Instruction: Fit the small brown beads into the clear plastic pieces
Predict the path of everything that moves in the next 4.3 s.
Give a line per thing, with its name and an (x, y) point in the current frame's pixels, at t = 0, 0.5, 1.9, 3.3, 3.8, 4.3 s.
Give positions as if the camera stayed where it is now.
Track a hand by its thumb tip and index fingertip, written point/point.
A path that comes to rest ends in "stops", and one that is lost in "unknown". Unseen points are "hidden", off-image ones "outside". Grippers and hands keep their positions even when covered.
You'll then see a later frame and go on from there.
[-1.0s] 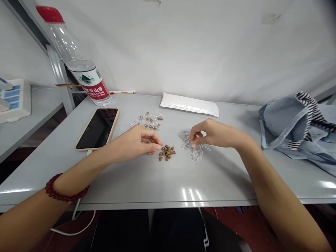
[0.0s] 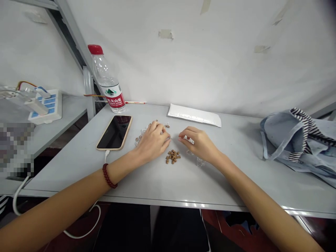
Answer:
left hand: (169, 138)/(168, 137) (171, 140)/(171, 139) (170, 148)/(172, 151) (164, 132)/(160, 135) (165, 133)/(165, 129) (164, 135)/(166, 134)
right hand: (181, 138)/(179, 139) (176, 141)/(173, 145) (194, 145)/(188, 142) (199, 140)/(193, 142) (191, 141)/(183, 142) (188, 145)/(179, 143)

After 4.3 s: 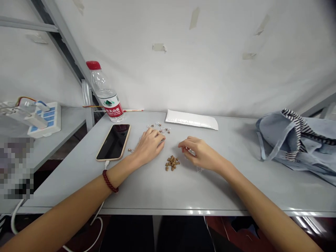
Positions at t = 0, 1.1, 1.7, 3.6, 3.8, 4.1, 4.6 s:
clear plastic piece: hidden hidden hidden hidden hidden (167, 142) (175, 151)
left hand: (163, 141)/(165, 139) (169, 158)/(173, 158) (149, 136)/(151, 137) (155, 139)/(155, 140) (159, 140)/(160, 142) (166, 143)/(167, 144) (171, 150)/(173, 152)
right hand: (186, 150)/(178, 149) (187, 149)/(183, 148) (193, 150)/(190, 151) unknown

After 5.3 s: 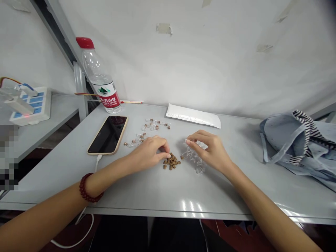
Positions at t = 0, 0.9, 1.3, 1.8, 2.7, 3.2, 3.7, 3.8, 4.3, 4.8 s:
clear plastic piece: hidden hidden (177, 141) (177, 149) hidden hidden hidden hidden hidden hidden
clear plastic piece: hidden hidden hidden hidden hidden hidden (169, 156) (172, 155) (186, 145) hidden
left hand: (168, 152)/(166, 154) (156, 135)/(159, 133) (174, 144)/(178, 138) (176, 149)/(173, 151) (131, 139)/(131, 133) unknown
right hand: (189, 141)/(186, 143) (186, 151)/(186, 150) (181, 149)/(178, 142) (180, 151)/(175, 151) (184, 154)/(177, 149) (187, 150)/(179, 149) (175, 159)/(168, 157) (175, 159)/(170, 159) (188, 147)/(186, 147) (194, 151)/(189, 151)

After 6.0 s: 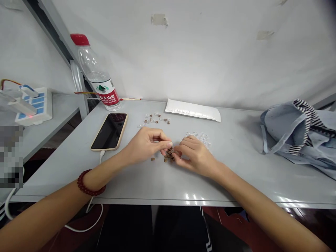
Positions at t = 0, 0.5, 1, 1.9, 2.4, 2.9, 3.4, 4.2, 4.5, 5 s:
clear plastic piece: (172, 148) (185, 144) hidden hidden hidden hidden hidden hidden hidden hidden
clear plastic piece: hidden hidden hidden (149, 135) (175, 144) (178, 150) (186, 144) hidden hidden hidden
clear plastic piece: hidden hidden hidden hidden hidden hidden hidden hidden (156, 130) (176, 145)
left hand: (171, 144)/(169, 147) (153, 159)/(160, 144) (153, 138)/(157, 134) (150, 137)/(148, 138) (175, 146)/(178, 143) (177, 151)/(173, 149) (163, 128)/(163, 135) (153, 131)/(152, 131) (157, 135)/(160, 127) (176, 145)/(176, 144)
right hand: (175, 151)/(176, 156) (188, 145)/(188, 150) (186, 144)/(188, 149) (190, 136)/(188, 147) (179, 147)/(176, 156) (181, 153)/(180, 157) (188, 146)/(187, 149) (188, 140)/(186, 145) (188, 140)/(185, 144) (177, 149)/(174, 148)

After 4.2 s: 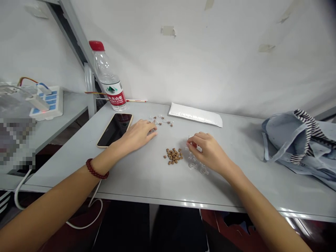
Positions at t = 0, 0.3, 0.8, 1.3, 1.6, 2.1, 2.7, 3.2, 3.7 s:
clear plastic piece: hidden (159, 132) (179, 147) (177, 149) (182, 142) hidden hidden hidden hidden
clear plastic piece: hidden hidden hidden hidden hidden hidden (155, 132) (172, 146) (177, 149)
left hand: (156, 133)/(155, 132) (160, 136)/(163, 129) (178, 146)/(178, 145) (172, 149)/(173, 150) (163, 153)/(167, 153) (144, 129)/(148, 128) (154, 134)/(158, 132) (175, 146)/(171, 144) (181, 145)/(173, 146)
right hand: (190, 143)/(188, 148) (189, 142)/(186, 146) (179, 150)/(176, 149) (180, 151)/(179, 151) (184, 145)/(182, 144) (190, 150)/(182, 149) (196, 150)/(185, 149) (180, 151)/(177, 145) (174, 153)/(177, 156)

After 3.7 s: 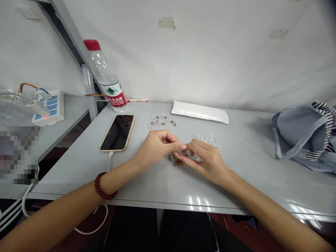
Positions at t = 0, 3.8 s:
left hand: (187, 147)/(179, 148) (170, 140)/(169, 135)

